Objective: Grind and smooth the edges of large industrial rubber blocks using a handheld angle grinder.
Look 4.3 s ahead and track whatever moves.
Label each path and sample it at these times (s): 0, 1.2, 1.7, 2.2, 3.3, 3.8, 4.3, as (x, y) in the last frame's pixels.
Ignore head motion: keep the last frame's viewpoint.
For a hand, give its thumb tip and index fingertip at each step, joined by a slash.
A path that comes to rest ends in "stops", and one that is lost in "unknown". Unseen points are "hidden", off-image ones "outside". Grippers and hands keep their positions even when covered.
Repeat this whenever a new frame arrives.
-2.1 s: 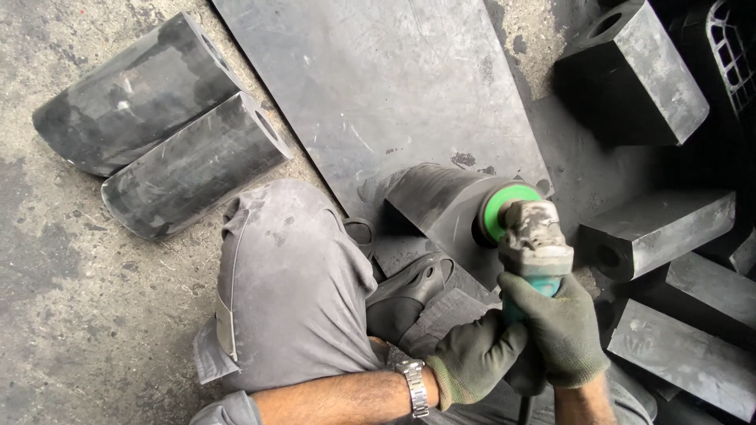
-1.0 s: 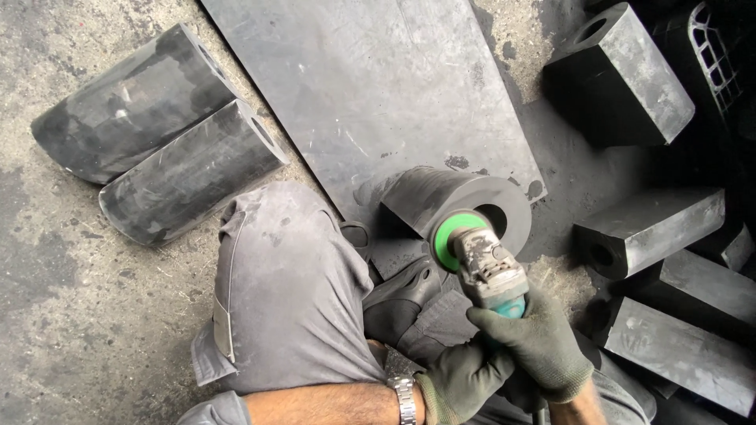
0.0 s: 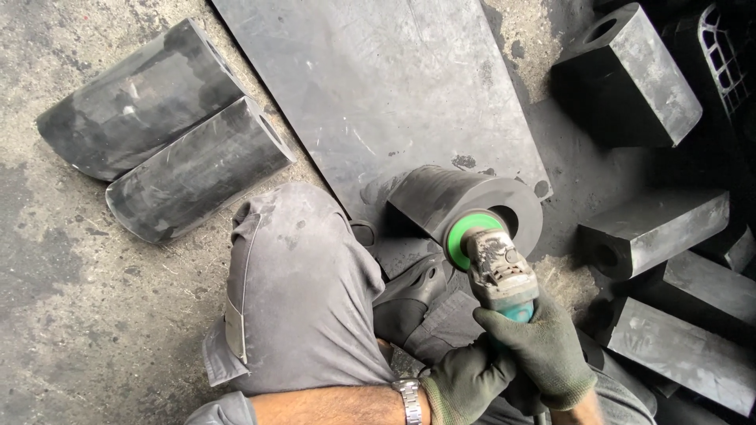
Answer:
teal angle grinder with green disc: (506, 289) (519, 274) (543, 259) (511, 278) (519, 307) (515, 302) (514, 296)
left hand: (514, 366)/(500, 365) (540, 358)/(522, 345) (540, 353)/(516, 337) (540, 370)/(520, 349) (534, 408)/(517, 385) (535, 400)/(519, 385) (536, 393)/(516, 378)
right hand: (482, 316)/(491, 288) (501, 301)/(508, 272) (517, 275)/(520, 263) (491, 306)/(498, 277) (493, 331)/(500, 301) (490, 332)/(500, 297) (489, 327)/(498, 294)

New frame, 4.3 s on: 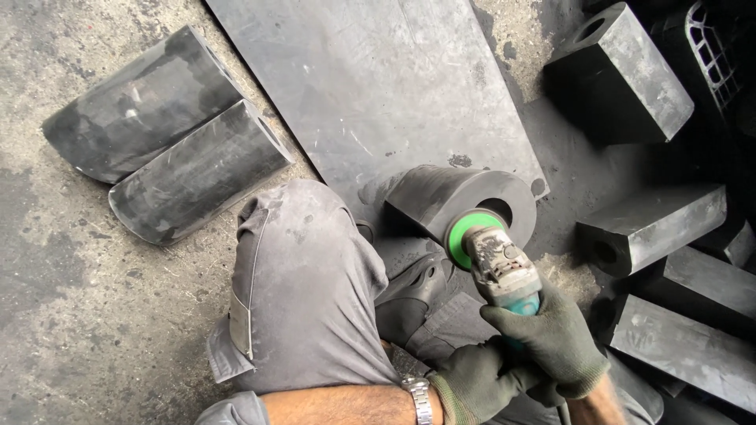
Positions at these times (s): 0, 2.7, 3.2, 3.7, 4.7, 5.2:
teal angle grinder with green disc: (510, 286) (500, 270) (418, 226) (402, 228) (402, 220) (484, 213)
D-shaped black rubber block with hole: (457, 205) (431, 137) (439, 127) stops
left hand: (537, 380)/(517, 367) (378, 137)/(361, 132) (380, 138)/(373, 125) (387, 143)/(379, 128) stops
right hand: (487, 317)/(495, 284) (486, 290)/(496, 271) (404, 241)/(419, 226) (387, 244)/(405, 224) (390, 236)/(400, 218) (466, 219)/(469, 212)

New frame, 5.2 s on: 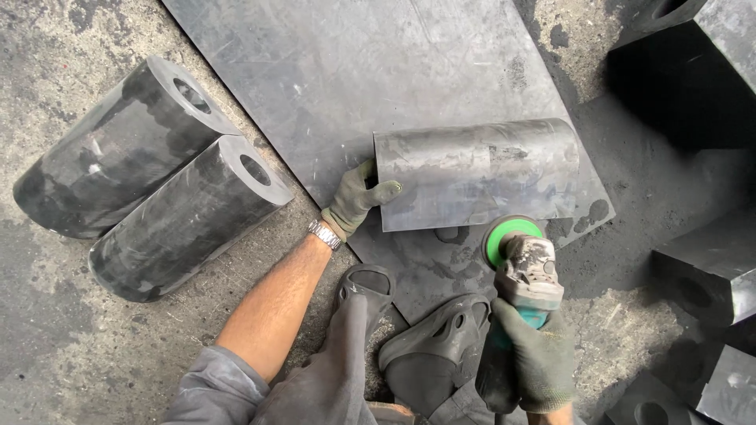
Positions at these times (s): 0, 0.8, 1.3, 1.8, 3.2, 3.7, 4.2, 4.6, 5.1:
teal angle grinder with green disc: (524, 301) (574, 299) (572, 294) (583, 303) (662, 319) (642, 313) (596, 314) (477, 303) (419, 310)
D-shaped black rubber block with hole: (477, 175) (464, 174) (458, 170) (480, 141) (509, 154) (465, 186) (451, 201) (481, 172) (478, 169)
left hand: (396, 187)/(396, 163) (389, 182)/(387, 158) (385, 179)/(384, 157) (383, 93)/(391, 93) (477, 61)/(448, 25) (384, 132)/(400, 126) (386, 173)/(385, 173) (395, 168)/(400, 158) (397, 178)/(400, 163)
right hand: (496, 309)/(505, 291) (560, 297)/(560, 286) (552, 293)/(554, 280) (574, 301)/(569, 291) (646, 312)/(643, 294) (629, 312)/(631, 293) (571, 317)/(582, 290) (456, 330)/(473, 293) (394, 334)/(424, 300)

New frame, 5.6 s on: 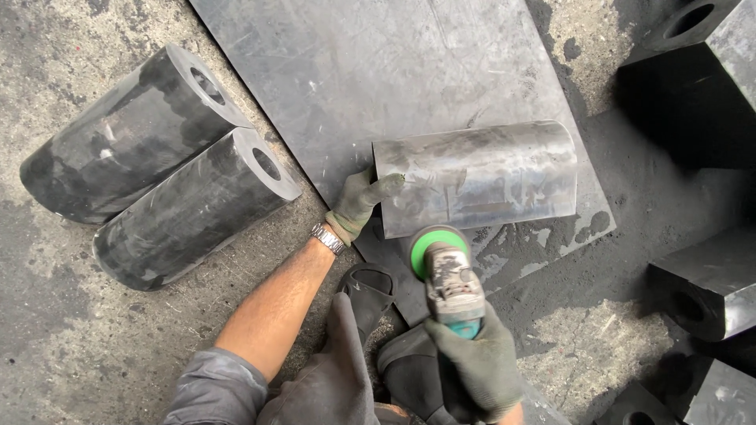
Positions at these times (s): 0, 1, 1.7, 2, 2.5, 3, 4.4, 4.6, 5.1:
teal angle grinder with green disc: (455, 305) (551, 296) (619, 324) outside outside outside outside outside outside
D-shaped black rubber block with hole: (476, 179) (467, 176) (464, 175) (433, 227) (530, 306) (588, 353) (558, 298) (552, 295) (550, 296)
left hand: (397, 181)/(402, 168) (392, 177)/(395, 167) (401, 185)/(397, 169) (430, 247)/(376, 245) (534, 345)/(536, 320) (600, 375)/(552, 330) (560, 224)/(566, 221) (560, 221)/(564, 217) (557, 228)/(561, 223)
right hand: (428, 329)/(443, 305) (534, 296)/(540, 282) (618, 319)/(609, 306) outside/(676, 407) outside outside outside outside outside

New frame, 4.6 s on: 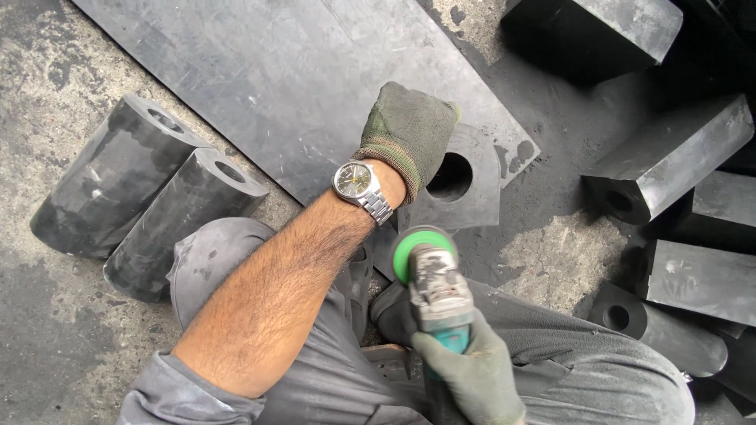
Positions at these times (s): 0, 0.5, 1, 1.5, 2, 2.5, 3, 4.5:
teal angle grinder with green disc: (442, 314) (475, 312) (477, 310) (460, 311) (451, 307) (455, 306) (450, 306) (498, 301)
right hand: (423, 337)/(439, 310) (461, 329)/(469, 307) (460, 334)/(467, 312) (441, 334)/(451, 309) (434, 332)/(447, 302) (437, 329)/(451, 302) (432, 332)/(446, 303) (483, 314)/(486, 304)

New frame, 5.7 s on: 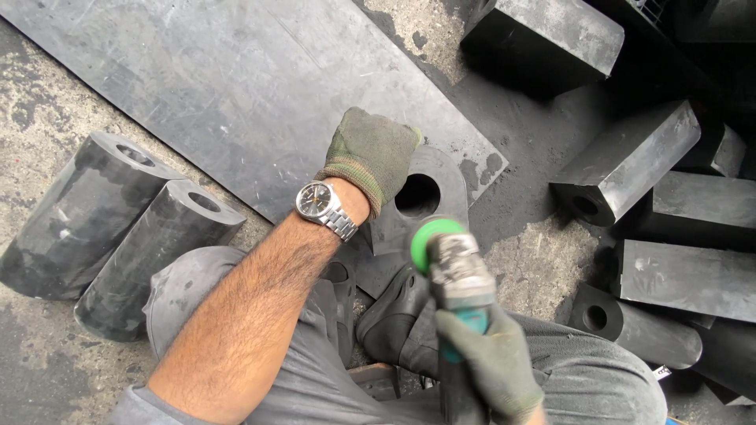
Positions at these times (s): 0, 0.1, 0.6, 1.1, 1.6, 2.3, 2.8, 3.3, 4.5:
teal angle grinder with green disc: (462, 297) (470, 293) (464, 295) (441, 297) (452, 297) (468, 305) (504, 347) (429, 359) (459, 342)
D-shaped black rubber block with hole: (418, 201) (415, 199) (416, 203) (418, 202) (418, 201) (420, 205) (414, 208) (399, 228) (407, 233)
left hand: (395, 152)/(402, 151) (393, 152)/(399, 153) (394, 152)/(398, 154) (395, 154)/(400, 153) (395, 154)/(400, 153) (394, 160)/(398, 154) (391, 187)/(393, 157) (389, 200)/(421, 182) (398, 205)/(396, 177)
right hand: (434, 326)/(442, 302) (451, 307)/(454, 292) (446, 310)/(452, 294) (424, 320)/(435, 298) (433, 320)/(442, 299) (441, 337)/(447, 312) (488, 371)/(489, 341) (413, 394)/(429, 340) (432, 380)/(444, 335)

